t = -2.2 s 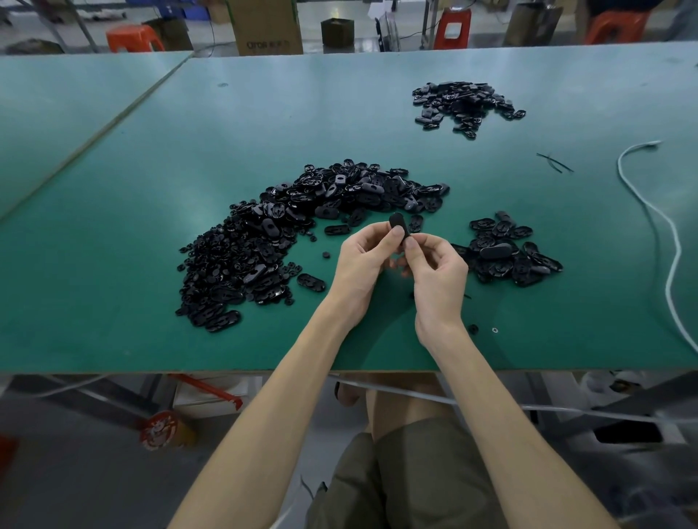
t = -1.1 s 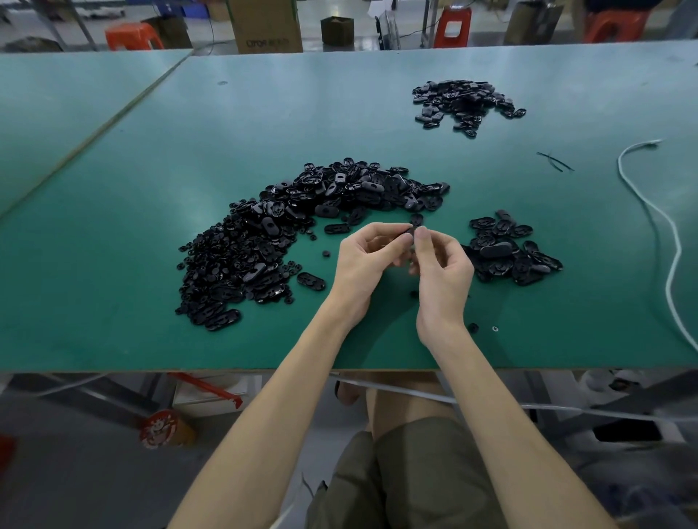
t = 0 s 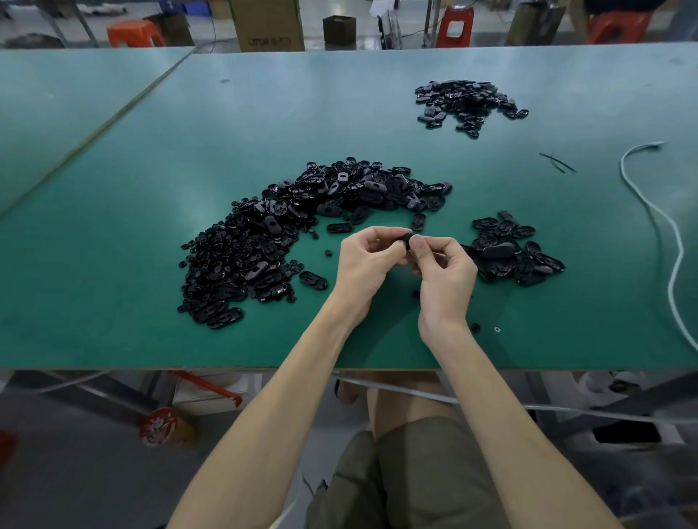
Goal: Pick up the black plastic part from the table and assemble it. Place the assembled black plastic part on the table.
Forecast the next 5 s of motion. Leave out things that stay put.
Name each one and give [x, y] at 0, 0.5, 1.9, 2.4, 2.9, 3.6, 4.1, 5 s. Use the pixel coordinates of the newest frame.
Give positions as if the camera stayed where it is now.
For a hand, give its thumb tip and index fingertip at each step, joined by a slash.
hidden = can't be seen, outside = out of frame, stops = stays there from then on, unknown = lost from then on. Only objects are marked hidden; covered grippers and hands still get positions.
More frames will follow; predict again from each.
black oval plastic part: [408, 241] [414, 239] [502, 252] stops
black oval plastic part: [339, 228] [339, 228] [353, 231] [392, 246] [392, 247] [409, 238] [410, 236] [399, 229]
small round black button: [328, 253] [328, 253] hidden hidden hidden [399, 233] hidden hidden
left hand: [402, 250]/[406, 239] [406, 247]/[409, 238] [344, 226]/[345, 225] [354, 233]/[355, 232] [353, 244]/[346, 246] [397, 237]/[395, 232] [400, 241]/[396, 239] [396, 234]/[388, 226]
right hand: [416, 239]/[415, 245] [425, 235]/[420, 244] [424, 247]/[420, 240] [406, 247]/[405, 238] [407, 247]/[406, 237] [421, 243]/[419, 230] [416, 245]/[416, 231] [406, 246]/[411, 231]

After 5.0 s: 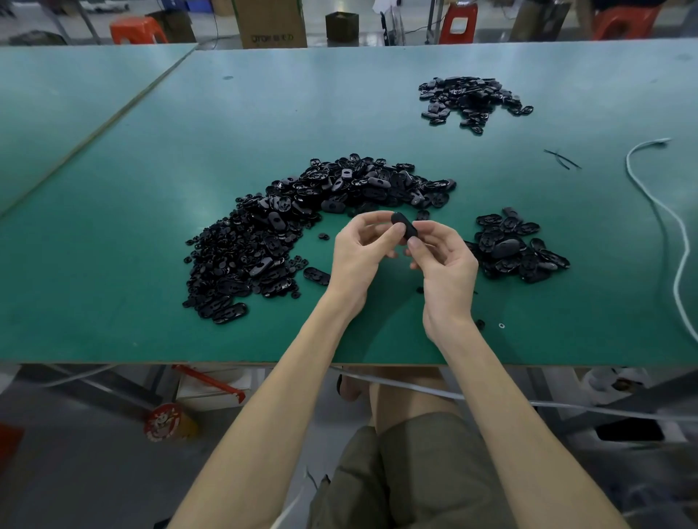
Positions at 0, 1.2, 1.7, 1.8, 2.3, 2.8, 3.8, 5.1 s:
black oval plastic part: [404, 226] [402, 237] [411, 236] [411, 236] [413, 233] [491, 218] [494, 269] [494, 269]
black oval plastic part: [317, 276] [317, 276] [317, 276] [317, 276] [317, 276] [317, 276] hidden [386, 239]
left hand: [400, 230]/[392, 223] [396, 248]/[410, 232] [404, 245]/[409, 232] [405, 246]/[410, 233] [408, 241]/[412, 230] [494, 218]/[490, 212] [348, 264]/[335, 264] [304, 257]/[302, 254]
right hand: [411, 243]/[415, 228] [412, 240]/[415, 234] [422, 238]/[424, 236] [421, 239]/[424, 236] [426, 234]/[424, 234] [444, 236]/[433, 232] [424, 241]/[417, 238] [396, 243]/[398, 240]

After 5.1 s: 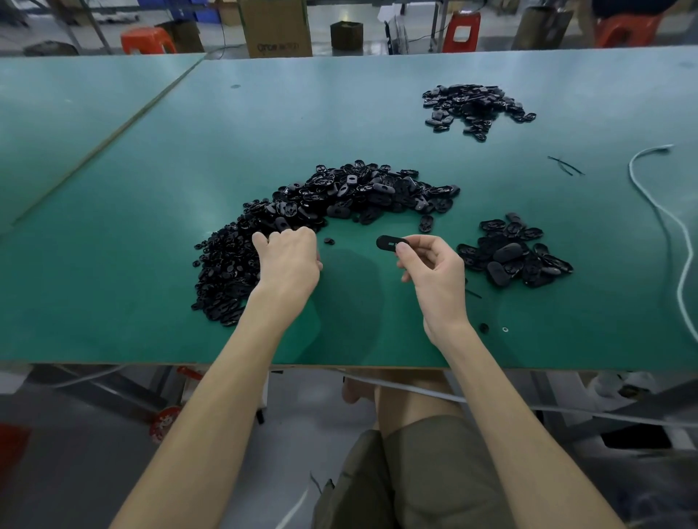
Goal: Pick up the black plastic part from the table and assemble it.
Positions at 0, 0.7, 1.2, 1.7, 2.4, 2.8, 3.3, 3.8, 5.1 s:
small round black button: hidden [354, 248] [382, 232] hidden hidden hidden hidden hidden hidden
left hand: [310, 261]/[309, 258] [346, 240]/[354, 241] [381, 236]/[377, 236] [385, 235]/[378, 236] [390, 235]/[375, 232] [388, 236]/[383, 228] [386, 242]/[389, 225] [387, 237]/[393, 226] [386, 249]/[397, 239]
right hand: [401, 247]/[403, 244] [403, 247]/[405, 245] [403, 244]/[408, 245] [403, 244]/[406, 245] [396, 249]/[400, 245] [392, 249]/[395, 245] [389, 251]/[390, 250] [387, 253]/[389, 253] [385, 258]/[386, 256]

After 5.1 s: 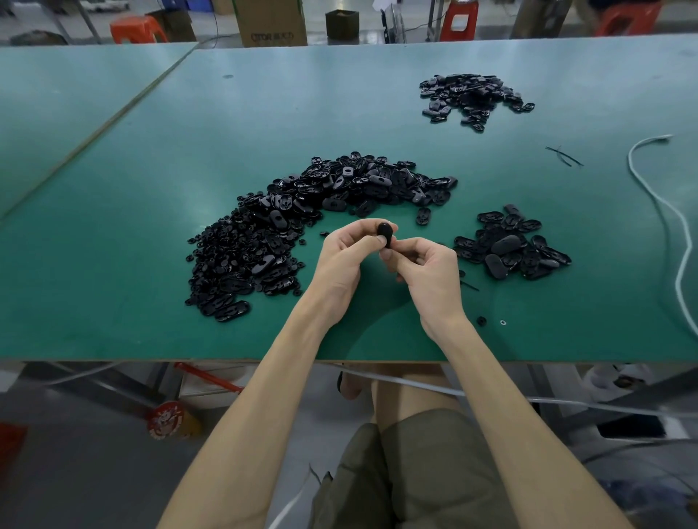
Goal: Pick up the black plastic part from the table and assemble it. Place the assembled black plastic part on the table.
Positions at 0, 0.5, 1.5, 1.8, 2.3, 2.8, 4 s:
black oval plastic part: [385, 233] [386, 230] [405, 216] [479, 215] hidden hidden hidden
left hand: [383, 242]/[393, 232] [385, 238]/[395, 229] [405, 225]/[404, 217] [472, 222]/[477, 213] [361, 206]/[373, 197] [325, 223]/[342, 209] [291, 228]/[281, 226]
right hand: [382, 251]/[383, 249] [383, 249]/[383, 252] [391, 243]/[392, 240] [411, 255]/[403, 248] [396, 246]/[391, 242] [395, 247]/[391, 244] [396, 244]/[395, 238]

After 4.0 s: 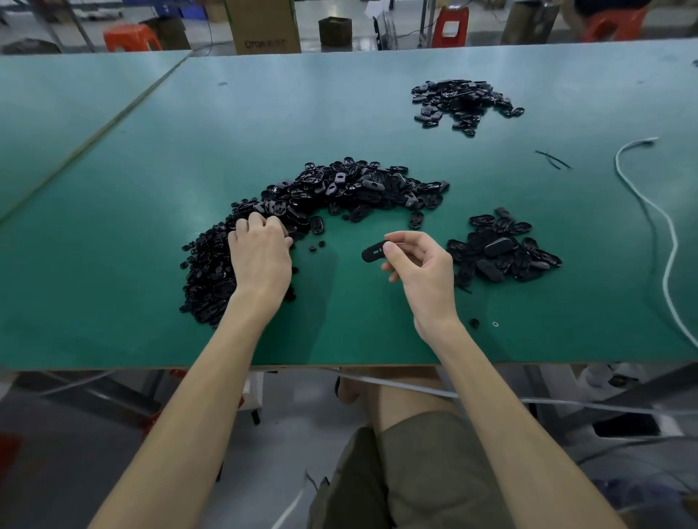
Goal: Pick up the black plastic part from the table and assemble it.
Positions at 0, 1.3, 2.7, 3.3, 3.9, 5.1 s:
black oval plastic part: [376, 251] [396, 239] [393, 233] [392, 232] [386, 231] [390, 238]
left hand: [285, 233]/[275, 231] [387, 230]/[388, 231] [387, 239]/[385, 239] [387, 238]/[382, 239] [389, 239]/[386, 234] [385, 248]/[398, 228]
right hand: [389, 248]/[388, 242] [404, 243]/[408, 239] [397, 242]/[404, 238] [394, 245]/[402, 239] [397, 243]/[398, 237] [402, 236]/[399, 239]

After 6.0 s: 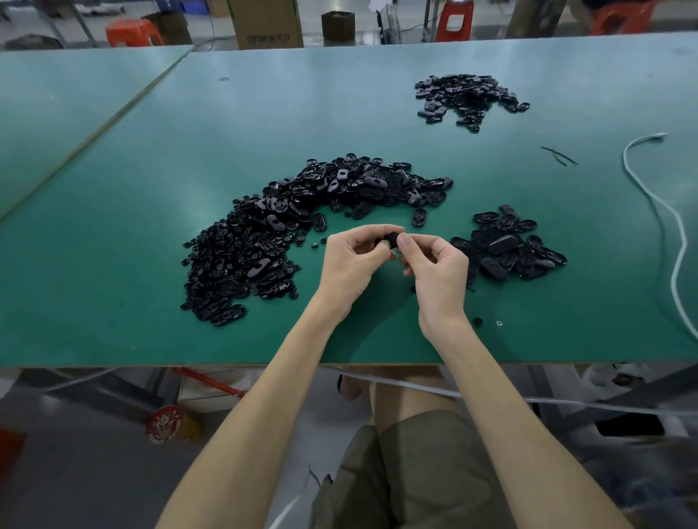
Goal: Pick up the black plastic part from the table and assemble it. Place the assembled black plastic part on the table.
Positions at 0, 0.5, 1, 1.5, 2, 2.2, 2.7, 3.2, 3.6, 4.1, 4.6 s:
black oval plastic part: [390, 240] [397, 236] [396, 223] [487, 217] hidden hidden hidden hidden hidden hidden hidden
black oval plastic part: hidden [360, 209] [360, 209] [360, 209] [363, 214] [364, 216] [395, 230] [397, 236] [397, 236] [402, 236] [407, 235]
left hand: [384, 248]/[399, 233] [392, 246]/[397, 229] [390, 228]/[396, 214] [447, 221]/[466, 213] [360, 230]/[362, 202] [364, 224]/[363, 208] [373, 231]/[388, 227] [321, 247]/[324, 243] [365, 229]/[365, 231] [380, 230]/[382, 221] [387, 234]/[387, 229]
right hand: [401, 238]/[400, 241] [410, 233]/[406, 238] [416, 239]/[409, 232] [410, 254]/[404, 248] [404, 245]/[398, 238] [405, 246]/[399, 238] [403, 237]/[403, 228] [405, 239]/[399, 237] [405, 240]/[402, 234] [410, 239]/[409, 231] [415, 238]/[417, 235]

